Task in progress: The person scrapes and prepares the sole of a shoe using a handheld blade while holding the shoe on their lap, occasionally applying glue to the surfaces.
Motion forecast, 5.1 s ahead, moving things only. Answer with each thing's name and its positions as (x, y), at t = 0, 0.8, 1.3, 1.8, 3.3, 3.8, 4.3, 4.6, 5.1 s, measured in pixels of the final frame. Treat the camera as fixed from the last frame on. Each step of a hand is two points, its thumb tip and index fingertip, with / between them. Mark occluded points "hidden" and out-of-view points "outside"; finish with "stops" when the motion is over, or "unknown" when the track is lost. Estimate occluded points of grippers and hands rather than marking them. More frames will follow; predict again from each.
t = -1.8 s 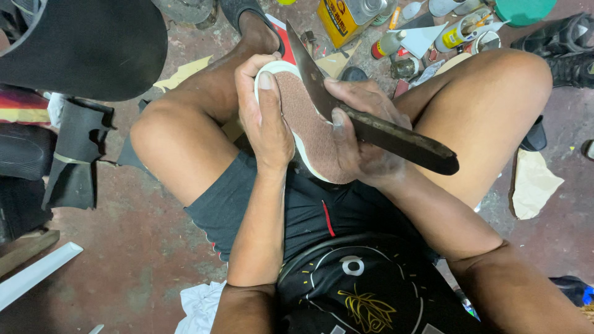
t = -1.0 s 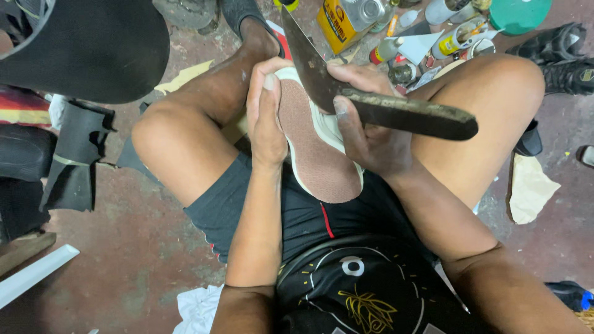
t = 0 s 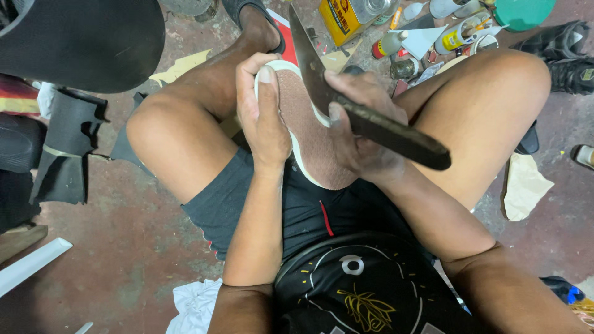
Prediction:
white sneaker with brown sole: (307, 128) (312, 125) (310, 130) (309, 127) (327, 140) (350, 155) (349, 152) stops
curved knife with dark handle: (355, 111) (355, 111) (360, 98) (359, 94) (388, 140) (408, 150) (410, 145) (394, 153) (392, 147)
left hand: (265, 71)/(275, 59) (282, 74)/(281, 58) (273, 74)/(282, 61) (267, 70)/(275, 56) (286, 79)/(301, 65) (326, 98)/(330, 85) (325, 97)/(328, 86) (329, 96)/(328, 84) (324, 94)/(325, 83)
right hand: (336, 104)/(338, 76) (332, 95)/(340, 75) (337, 90)/(338, 64) (333, 86)/(336, 55) (359, 128)/(369, 93) (381, 133)/(392, 108) (383, 133)/(395, 106) (376, 132)/(382, 108) (370, 128)/(382, 103)

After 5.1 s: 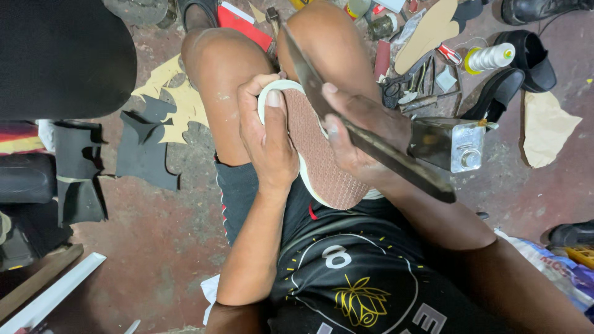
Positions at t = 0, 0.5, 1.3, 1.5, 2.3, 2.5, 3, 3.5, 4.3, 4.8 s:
white sneaker with brown sole: (313, 148) (314, 145) (305, 164) (290, 159) (293, 162) (283, 179) (273, 152) (272, 119) (281, 124) (280, 123)
curved knife with dark handle: (357, 135) (352, 124) (448, 112) (378, 96) (301, 124) (314, 99) (355, 40) (470, 29) (358, 88) (336, 105)
left hand: (272, 93)/(275, 78) (274, 94)/(274, 78) (257, 119)/(267, 97) (236, 120)/(248, 95) (255, 115)/(257, 94) (241, 120)/(267, 102) (224, 105)/(235, 86) (196, 90)/(213, 60) (189, 78)/(228, 48) (201, 81)/(233, 51)
right hand: (331, 118)/(336, 90) (324, 104)/(327, 79) (395, 98)/(386, 62) (331, 111)/(315, 96) (308, 138)/(305, 115) (318, 103)/(318, 85) (339, 54)/(339, 36) outside (319, 90)/(331, 61) (306, 99)/(314, 73)

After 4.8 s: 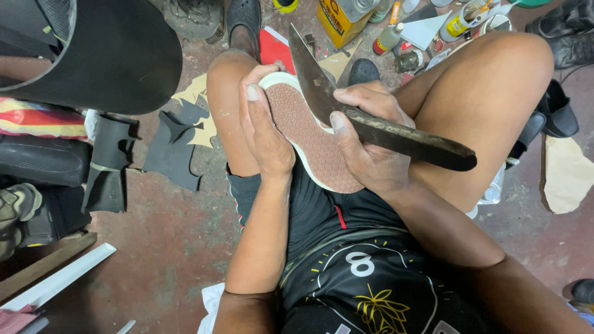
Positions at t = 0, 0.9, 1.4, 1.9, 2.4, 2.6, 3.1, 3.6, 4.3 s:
white sneaker with brown sole: (308, 135) (312, 138) (315, 147) (306, 149) (306, 144) (313, 135) (287, 113) (283, 138) (292, 122)
curved knife with dark handle: (364, 123) (410, 119) (359, 119) (353, 104) (434, 97) (449, 111) (382, 118) (353, 109) (360, 84)
left hand: (246, 90)/(276, 69) (236, 114)/(283, 89) (250, 100)/(292, 85) (233, 91)/(282, 80) (225, 93)/(276, 78) (239, 90)/(270, 73) (203, 131)/(215, 98) (246, 128)/(235, 124) (288, 101)/(283, 79)
right hand: (336, 116)/(348, 93) (378, 105)/(360, 109) (323, 126)/(312, 107) (319, 143)/(311, 98) (397, 87)/(362, 87) (538, 107)/(439, 83) (388, 115)/(373, 88) (346, 107)/(332, 75) (380, 75)/(350, 69)

